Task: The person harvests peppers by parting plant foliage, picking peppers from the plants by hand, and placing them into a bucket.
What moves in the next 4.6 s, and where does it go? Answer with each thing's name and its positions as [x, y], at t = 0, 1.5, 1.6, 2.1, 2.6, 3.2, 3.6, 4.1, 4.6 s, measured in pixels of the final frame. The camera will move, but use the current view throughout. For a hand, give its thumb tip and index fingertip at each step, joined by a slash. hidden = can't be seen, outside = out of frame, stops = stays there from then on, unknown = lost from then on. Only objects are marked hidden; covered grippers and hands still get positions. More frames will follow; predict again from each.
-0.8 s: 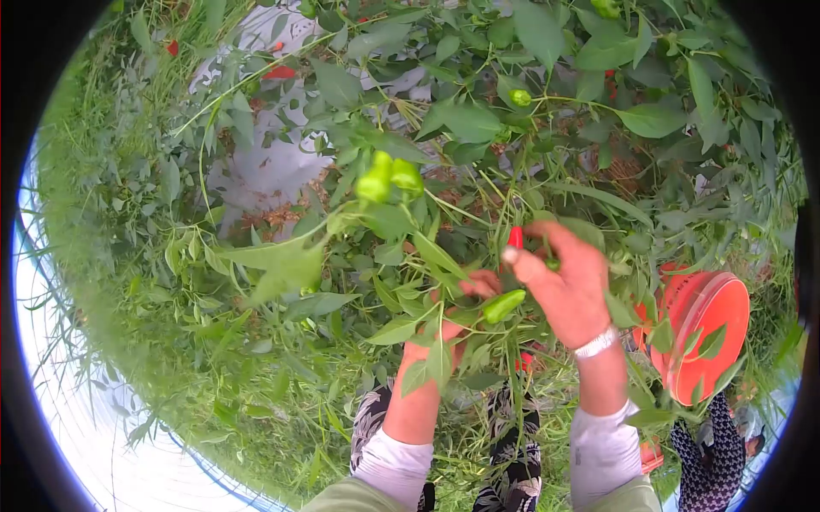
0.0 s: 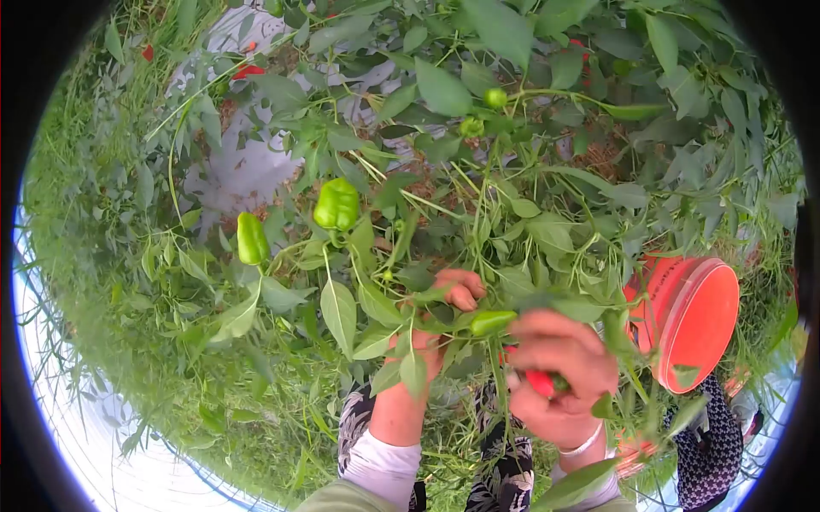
leafy pepper plant branch: [429, 314] [511, 330] [516, 334] [491, 312] [500, 303] [501, 308] [493, 307] [484, 300] [482, 298]
green pepper: [496, 97] [496, 97] [496, 97] [496, 97] [528, 75] [499, 147] [474, 203] [623, 79] [607, 114]
left hand: [440, 336]/[459, 309] [494, 337]/[501, 323] [510, 348]/[504, 329] [503, 327]/[503, 313] [508, 332]/[504, 317] [505, 334]/[500, 316] [499, 333]/[493, 309] [493, 325]/[490, 301] [492, 312]/[489, 302]
right hand: [508, 381]/[519, 362] [599, 360]/[590, 318] [598, 364]/[593, 323] [717, 268]/[710, 250] [496, 123]/[488, 110] [486, 180]/[488, 155] [483, 216]/[478, 186] [594, 88]/[586, 88] [577, 93]/[580, 75]

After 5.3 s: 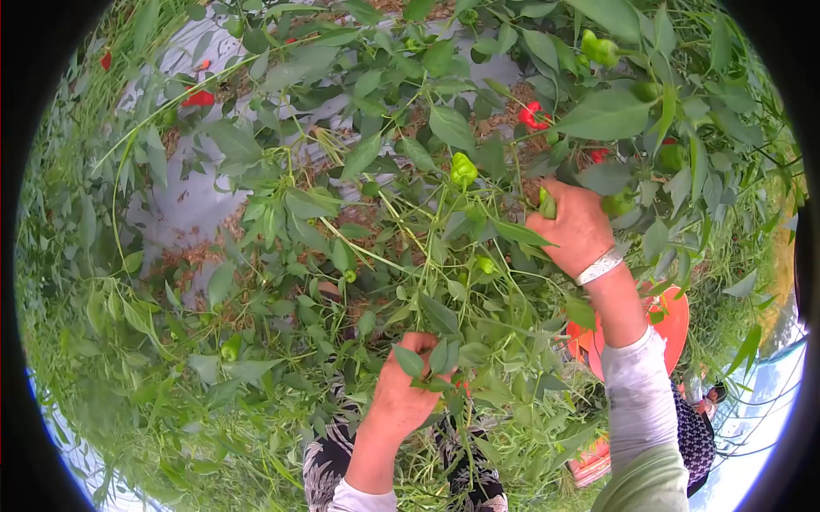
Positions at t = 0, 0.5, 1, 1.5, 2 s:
green pepper: [547, 202] [611, 104] [604, 124] [600, 136] [593, 200]
red pepper: [598, 155] [559, 142] [582, 148] [586, 177] [580, 246]
pointed red pepper: [532, 116] [532, 116] [545, 128] [558, 140] [543, 207]
right hand: [536, 213]/[540, 202] [581, 101]/[560, 94] [560, 134]/[561, 119] [576, 156]/[560, 119] [561, 230]/[540, 193]

